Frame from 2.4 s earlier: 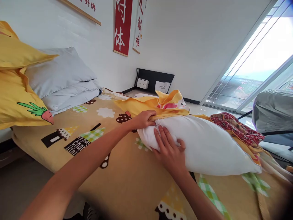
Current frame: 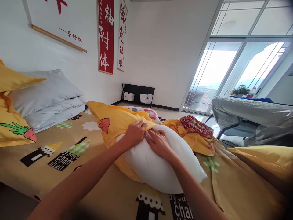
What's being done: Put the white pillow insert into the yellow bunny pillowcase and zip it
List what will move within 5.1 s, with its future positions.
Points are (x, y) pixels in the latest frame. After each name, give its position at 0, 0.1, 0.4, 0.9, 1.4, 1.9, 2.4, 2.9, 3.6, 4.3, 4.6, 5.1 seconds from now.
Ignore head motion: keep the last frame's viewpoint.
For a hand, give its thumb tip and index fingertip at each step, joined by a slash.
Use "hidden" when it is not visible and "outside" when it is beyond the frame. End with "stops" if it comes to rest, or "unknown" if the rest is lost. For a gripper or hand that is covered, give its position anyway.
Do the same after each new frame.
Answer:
white pillow insert: (158, 158) (156, 160) (165, 170) (179, 164) (168, 172) (160, 173) (174, 179) (192, 167) (185, 154) (176, 146) (179, 137) (167, 157)
yellow bunny pillowcase: (120, 123) (118, 123) (117, 125) (158, 119) (144, 133) (143, 133) (144, 136) (145, 132) (145, 127) (142, 125) (139, 124) (147, 131)
left hand: (142, 131)/(145, 131) (143, 132)/(145, 132) (132, 138)/(130, 148) (127, 152)/(124, 150) (139, 156)/(136, 151) (132, 154)/(130, 154) (133, 171)/(138, 161) (145, 158)/(152, 153) (140, 143)/(140, 147) (138, 140)/(138, 142) (138, 146)/(139, 146) (133, 150)/(136, 149)
right hand: (152, 135)/(148, 135) (163, 137)/(158, 135) (186, 144)/(183, 144) (162, 148)/(164, 143) (152, 155)/(150, 146) (141, 154)/(140, 152) (161, 154)/(163, 149) (148, 186)/(140, 173) (149, 161)/(141, 149) (149, 152)/(140, 142) (144, 146)/(140, 143) (164, 169)/(155, 158)

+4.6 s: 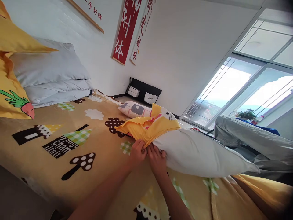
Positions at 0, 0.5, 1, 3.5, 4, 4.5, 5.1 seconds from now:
white pillow insert: (195, 152) (180, 173) (168, 170) (184, 197) hidden hidden outside
yellow bunny pillowcase: (149, 126) (154, 135) (152, 132) (184, 144) (205, 165) (227, 185) (224, 192)
left hand: (143, 148)/(145, 149) (136, 151)/(139, 151) (136, 151)/(139, 152) (156, 159)/(153, 150) (186, 183)/(185, 179) outside outside
right hand: (151, 151)/(146, 146) (173, 183)/(166, 170) (184, 169)/(185, 169) outside/(171, 207) unknown

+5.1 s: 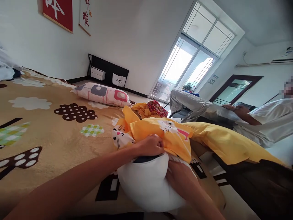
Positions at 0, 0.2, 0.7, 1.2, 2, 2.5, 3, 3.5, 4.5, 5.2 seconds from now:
white pillow insert: (153, 177) (151, 171) (150, 167) (144, 162) (144, 158) (147, 160) (144, 153) (126, 147) (117, 133) (119, 130)
yellow bunny pillowcase: (158, 133) (154, 130) (148, 129) (146, 127) (148, 126) (151, 128) (148, 122) (137, 112) hidden (124, 105)
left hand: (162, 151)/(162, 151) (157, 157)/(158, 149) (143, 152)/(148, 146) (127, 152)/(137, 143) (124, 145)/(127, 138) (128, 142)/(130, 142) (121, 132)/(126, 131) (126, 126)/(128, 122) unknown
right hand: (166, 166)/(165, 173) (162, 156)/(158, 157) (150, 186)/(145, 172) (138, 167)/(138, 150) (142, 149)/(141, 144) (142, 149)/(143, 147) (164, 163)/(170, 150) (141, 147)/(150, 131) (122, 131)/(124, 124) (122, 120)/(123, 116)

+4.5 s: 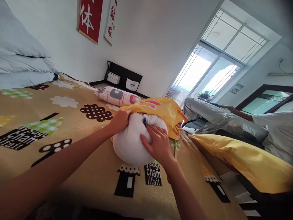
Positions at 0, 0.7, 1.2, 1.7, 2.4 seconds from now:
white pillow insert: (137, 136) (137, 134) (146, 164) (159, 158) (124, 124)
yellow bunny pillowcase: hidden (145, 111) (156, 125) (175, 104) (137, 111)
right hand: (143, 135)/(144, 129) (141, 124)/(141, 120) (162, 166)/(163, 161) (172, 126)/(170, 118) (120, 116)/(124, 109)

